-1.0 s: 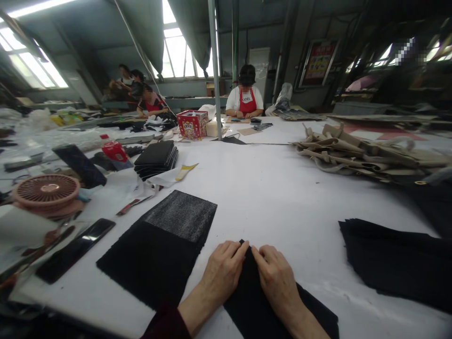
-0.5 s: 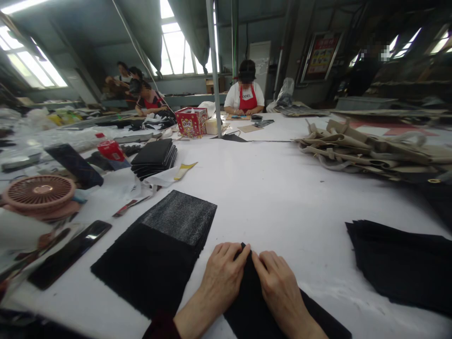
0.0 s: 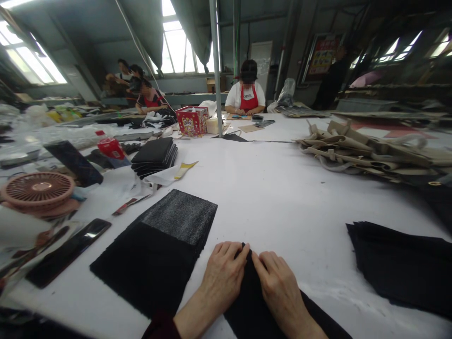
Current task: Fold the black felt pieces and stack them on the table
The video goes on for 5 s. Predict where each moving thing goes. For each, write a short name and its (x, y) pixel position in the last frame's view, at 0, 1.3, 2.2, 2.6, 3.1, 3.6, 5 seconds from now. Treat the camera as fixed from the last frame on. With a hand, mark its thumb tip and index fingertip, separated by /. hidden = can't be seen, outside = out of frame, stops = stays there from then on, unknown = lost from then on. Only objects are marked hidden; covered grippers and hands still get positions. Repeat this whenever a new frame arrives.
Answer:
black felt piece: (264, 311) (268, 329) outside outside outside outside outside
left hand: (242, 260)/(252, 246) (242, 270)/(257, 254) (253, 281)/(277, 271) (260, 285)/(283, 275) (269, 295)/(294, 287) (283, 308)/(304, 298) (290, 322)/(312, 312)
right hand: (262, 266)/(251, 253) (274, 277)/(261, 266) (300, 303)/(285, 291) (317, 318)/(297, 302) (330, 331)/(309, 311) outside/(320, 323) outside/(311, 306)

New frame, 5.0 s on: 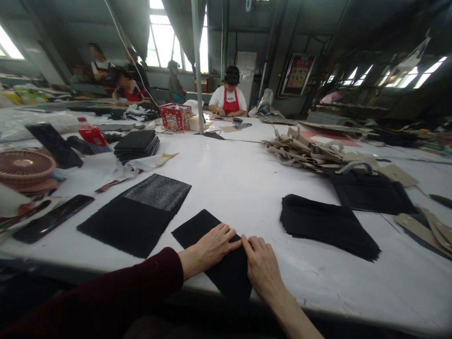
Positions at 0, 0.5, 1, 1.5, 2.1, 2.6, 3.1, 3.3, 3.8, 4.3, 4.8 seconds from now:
black felt piece: (219, 254) (223, 252) (213, 221) (222, 245) (323, 254) (312, 230) (306, 231) (307, 229) (324, 227) stops
left hand: (230, 247)/(244, 241) (227, 245)/(233, 233) (208, 222)/(205, 218) (223, 223)/(220, 222) (303, 213)/(303, 217) (303, 200)/(303, 202) (298, 199)/(299, 199) (296, 198)/(293, 194) (189, 215)/(186, 217) (155, 219)/(158, 222) (147, 216)/(156, 216)

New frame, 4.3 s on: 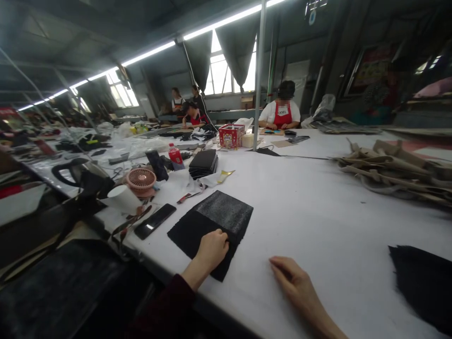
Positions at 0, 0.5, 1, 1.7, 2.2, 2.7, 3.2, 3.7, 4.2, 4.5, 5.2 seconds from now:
black felt piece: (198, 239) (200, 241) (199, 241) (200, 237) (244, 268) (315, 316) (297, 303) (288, 286) (284, 281) stops
right hand: (275, 266)/(269, 264) (235, 246)/(226, 243) (237, 248)/(226, 244) (230, 244)/(225, 243) (238, 243)/(235, 239) (304, 264)/(302, 272) (291, 250)/(284, 249) (288, 253)/(280, 246) (287, 254)/(278, 246) stops

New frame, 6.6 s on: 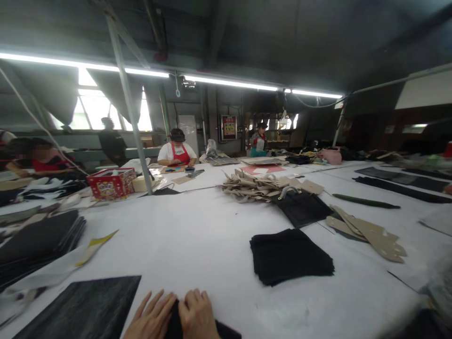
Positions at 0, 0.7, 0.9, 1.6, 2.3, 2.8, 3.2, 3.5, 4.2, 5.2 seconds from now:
black felt piece: (175, 325) outside outside outside outside outside outside outside outside outside
right hand: (185, 300)/(182, 303) (191, 313)/(181, 309) (193, 315)/(183, 311) (200, 321)/(190, 317) (206, 327)/(197, 321) (214, 331)/(205, 327) (219, 335)/(209, 331) (226, 337)/(214, 333) outside/(222, 335) outside

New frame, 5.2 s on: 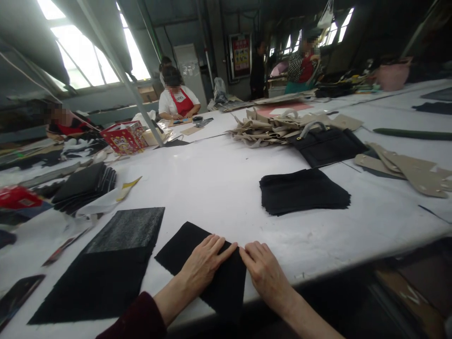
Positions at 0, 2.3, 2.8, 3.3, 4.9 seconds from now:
black felt piece: (210, 269) (209, 249) (220, 253) (298, 212) (296, 193)
left hand: (218, 257)/(238, 245) (188, 236)/(200, 231) (203, 238)/(202, 242) (276, 187)/(276, 191) (150, 253)/(148, 252)

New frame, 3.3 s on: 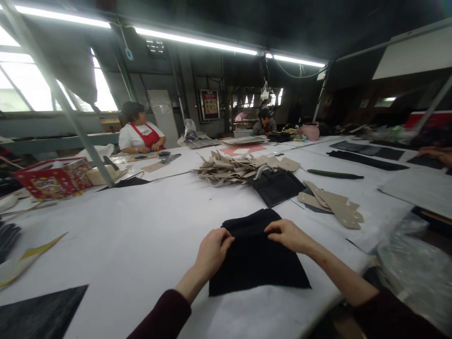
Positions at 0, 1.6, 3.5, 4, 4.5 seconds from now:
black felt piece: (256, 264) (259, 234) stops
left hand: (231, 238)/(231, 243) outside unknown
right hand: (271, 235)/(264, 233) (189, 324)/(184, 313) outside (133, 331)/(141, 336) (130, 331)/(122, 333)

